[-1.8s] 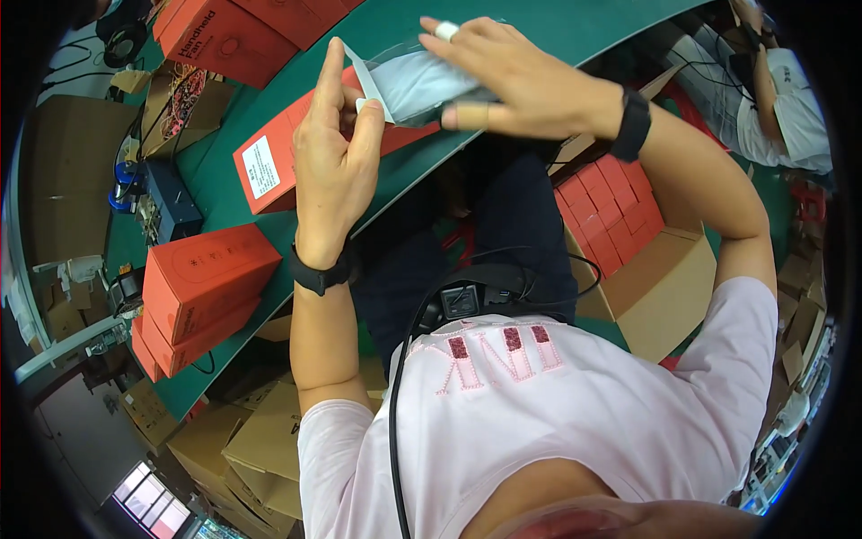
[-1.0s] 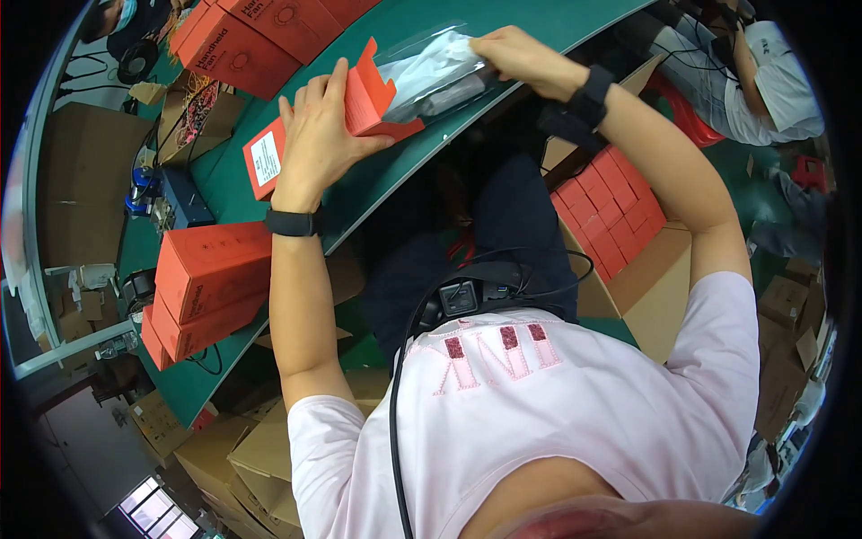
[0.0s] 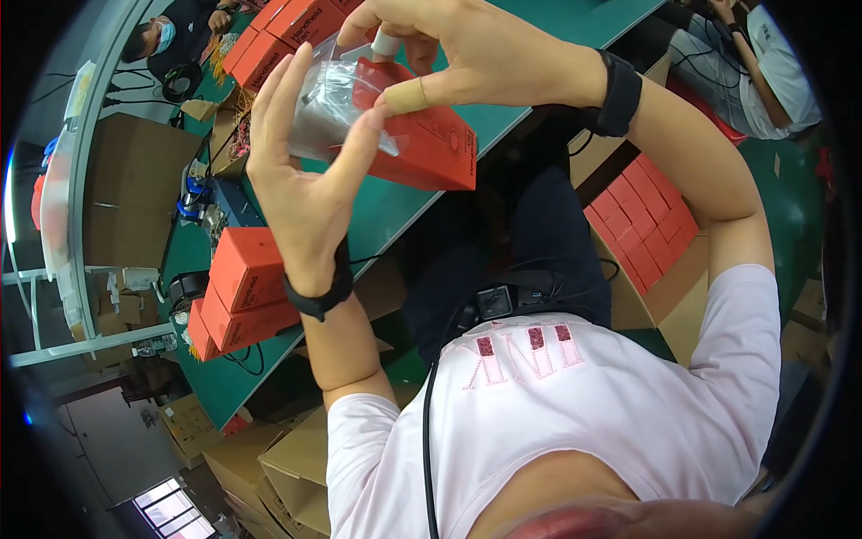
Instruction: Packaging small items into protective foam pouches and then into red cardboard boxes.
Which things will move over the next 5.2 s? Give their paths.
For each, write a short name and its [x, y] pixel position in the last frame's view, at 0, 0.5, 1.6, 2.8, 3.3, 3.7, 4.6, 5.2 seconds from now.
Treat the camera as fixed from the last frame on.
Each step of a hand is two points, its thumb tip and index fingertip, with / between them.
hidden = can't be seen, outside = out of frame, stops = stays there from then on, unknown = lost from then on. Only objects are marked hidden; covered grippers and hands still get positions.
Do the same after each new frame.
red handheld fan box: [420, 137] [426, 158] [432, 150] [419, 134] [422, 130] [424, 127] [423, 119] [407, 183]
white wrapped fan in clear tray: [334, 105] [362, 86] [392, 93] [391, 106] [399, 89] hidden hidden hidden
left hand: [370, 112]/[301, 50] [351, 93]/[332, 15] [402, 147]/[391, 100] [394, 156]/[351, 74] [378, 100]/[368, 63] [450, 172]/[390, 84] [463, 161]/[354, 97] [321, 162]/[409, 137]
right hand: [376, 102]/[372, 55] [421, 143]/[413, 121] [462, 120]/[461, 110] [452, 142]/[434, 119] [438, 125]/[405, 95] [405, 93]/[406, 51] [414, 152]/[389, 105] [425, 201]/[327, 173]

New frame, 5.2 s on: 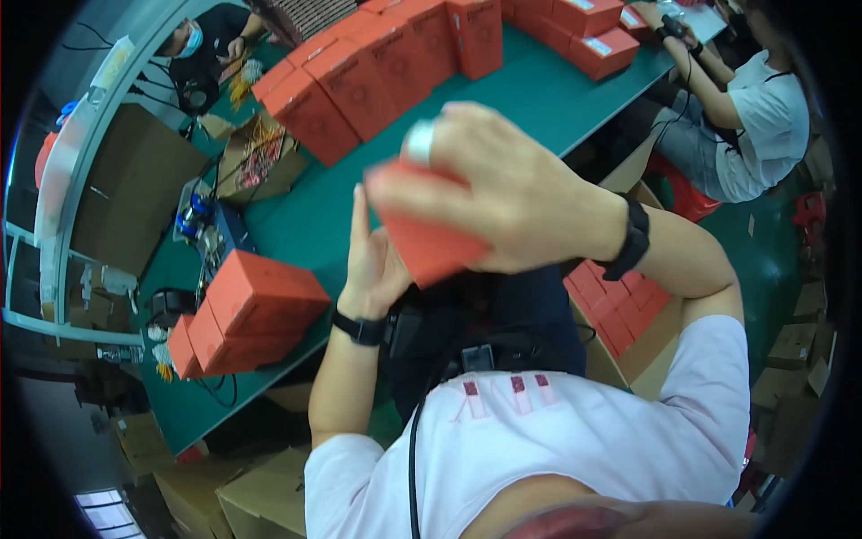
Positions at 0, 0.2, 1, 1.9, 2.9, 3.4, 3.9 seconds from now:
red handheld fan box: [424, 222] [443, 70] [448, 43] [460, 42] [450, 40] [418, 95] [418, 95]
red handheld fan box: [264, 294] [264, 294] [264, 294] [264, 294] [264, 294] [264, 294] [272, 270]
left hand: [349, 191]/[429, 184] [392, 231]/[413, 216] [392, 260]/[405, 244] [378, 76]/[404, 89] [474, 42]/[436, 75] [492, 425]/[506, 384] [409, 448]/[413, 432]
right hand: [447, 235]/[386, 192] [420, 56]/outside [436, 83]/[500, 35] [449, 97]/[496, 67] [507, 9]/[497, 17] [411, 57]/[396, 13] [275, 287]/[274, 253]

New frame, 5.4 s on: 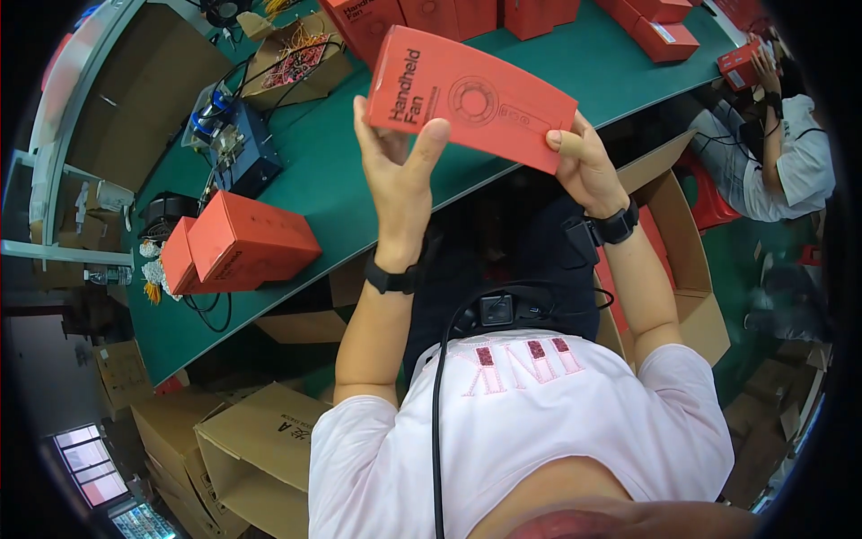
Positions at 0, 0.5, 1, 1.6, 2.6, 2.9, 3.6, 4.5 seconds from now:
red handheld fan box: [471, 101] [484, 124] [422, 127] [474, 140] [492, 94] [523, 93] [587, 136] [590, 146]
left hand: [435, 121]/[351, 99] [449, 169]/[302, 103] [464, 181]/[366, 87] [517, 184]/[438, 94] [529, 120]/[478, 33] [556, 142]/[514, 41] [613, 188]/[604, 79] [623, 203]/[630, 105]
right hand: [550, 127]/[531, 93] [544, 120]/[542, 67] [515, 104]/[475, 39] [536, 158]/[516, 101] [540, 63]/[510, 30] [552, 92]/[533, 37] [638, 150]/[647, 115] [648, 172]/[652, 164]

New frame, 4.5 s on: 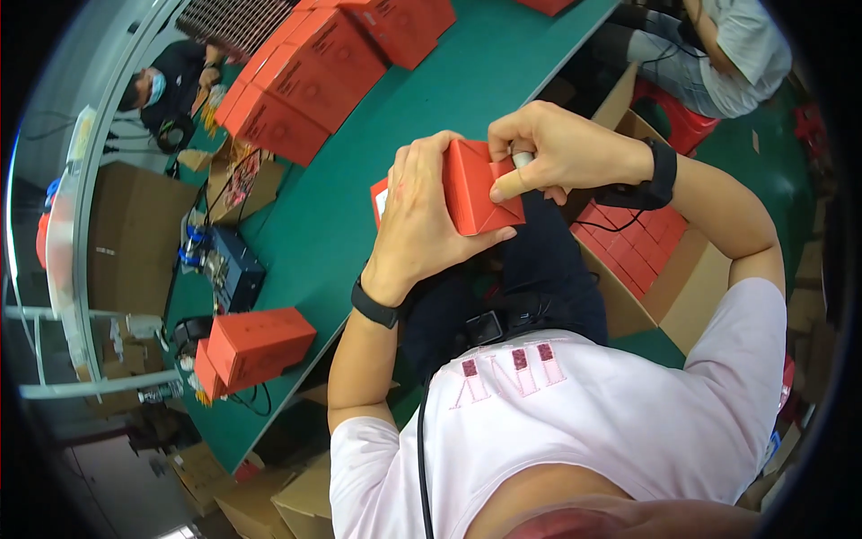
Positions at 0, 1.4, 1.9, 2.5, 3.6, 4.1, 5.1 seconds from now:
red handheld fan box: [458, 189] [374, 207] [392, 190] [342, 199] [323, 220] [304, 253] [304, 253]
white foam pouch: hidden hidden [394, 189] hidden [378, 137] [372, 98] [389, 220]
gray handheld fan: hidden hidden hidden hidden [378, 137] [372, 98] [389, 220]
clear plastic tray: hidden [368, 194] [401, 191] hidden [408, 160] stops
left hand: [503, 232]/[458, 139] [401, 242]/[340, 182] [428, 240]/[374, 147] [386, 220]/[351, 162] [407, 181]/[363, 146] [384, 174]/[321, 130] [304, 256]/[317, 221]
right hand: [504, 198]/[517, 179] [424, 192]/[407, 187] [427, 188]/[406, 162] [374, 174]/[371, 167] [366, 84]/[371, 83] [437, 5]/[436, 14] [458, 181]/[430, 174]

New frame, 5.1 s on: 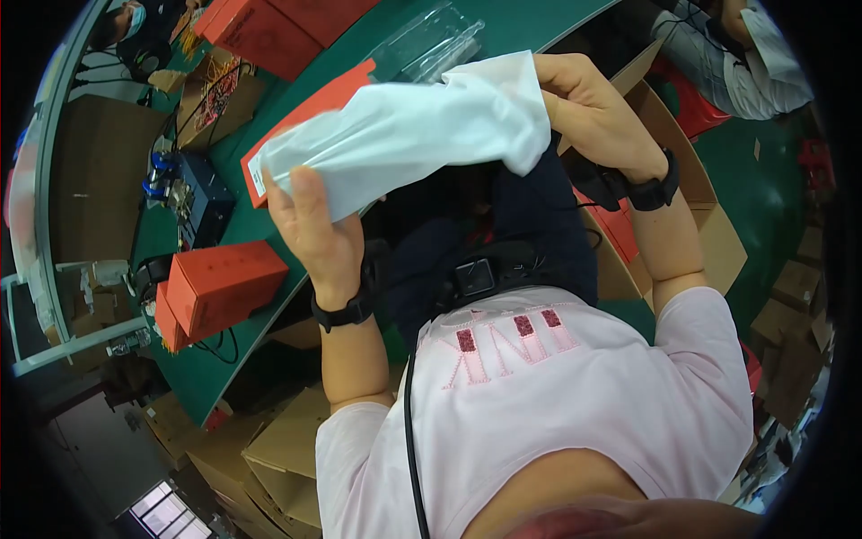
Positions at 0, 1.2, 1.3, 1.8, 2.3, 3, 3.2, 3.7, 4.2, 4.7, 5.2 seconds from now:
white foam pouch: [411, 132] [346, 135] [347, 134] [351, 141] [344, 114] [373, 102] [378, 120] [384, 141] [386, 132] [424, 102] [438, 88]
gray handheld fan: [411, 132] [420, 154] [421, 152] [421, 166] [420, 147] [434, 146] [428, 159] [433, 179] [430, 171] [437, 111] [439, 95]
left hand: [283, 174]/[305, 128] [287, 128]/[320, 99] [289, 125]/[322, 95] [280, 129]/[315, 94] [267, 113]/[321, 66] [278, 121]/[366, 57] [283, 93]/[374, 53] [298, 103]/[328, 71] [289, 89]/[322, 55] [406, 100]/[467, 69] [324, 80]/[403, 35]
right hand: [513, 98]/[473, 83] [443, 166]/[424, 144] [444, 165]/[423, 141] [463, 187]/[433, 130] [468, 172]/[459, 83] [453, 181]/[482, 75] [462, 213]/[476, 96] [472, 246]/[483, 128] [460, 231]/[473, 117] [541, 102]/[488, 72] [497, 37]/outside

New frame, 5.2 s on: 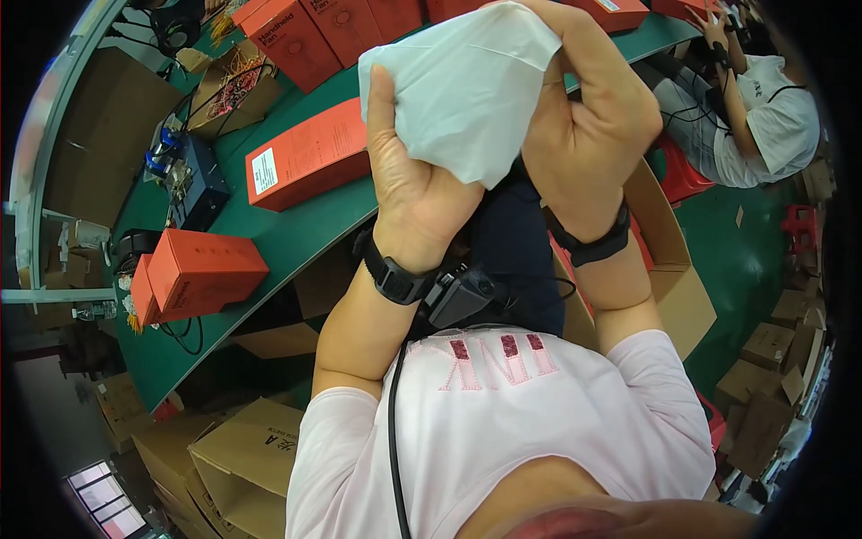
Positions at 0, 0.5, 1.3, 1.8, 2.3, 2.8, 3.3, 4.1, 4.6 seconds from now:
red handheld fan box: [310, 155] [310, 155] [310, 155] [301, 136] [302, 131] [316, 126] [329, 124] [301, 132] [352, 127]
white foam pouch: [458, 94] [558, 156] [447, 58] [405, 104] [419, 91] [426, 88] [401, 84] [469, 102] [427, 200]
gray handheld fan: [458, 101] [553, 163] [452, 58] [405, 104] [419, 91] [426, 88] [401, 84] [469, 102] [427, 200]
clear plastic tray: [456, 91] [456, 91] [456, 91] [456, 91] [421, 95] [429, 95] [404, 92] [463, 100] [428, 206]
left hand: [362, 70]/[435, 48] [542, 189]/[529, 154] [374, 147]/[349, 109] [362, 127]/[368, 91] [380, 119]/[382, 104] [364, 152]/[336, 66] [366, 156]/[337, 89] [398, 177]/[305, 88] [404, 192]/[335, 155]
right hand: [519, 52]/[516, 21] [522, 172]/[496, 161] [499, 44]/[464, 38] [423, 76]/[424, 73] [452, 75]/[446, 65] [473, 104]/[462, 50] [415, 97]/[406, 65] [535, 166]/[517, 8] [490, 256]/[447, 215]

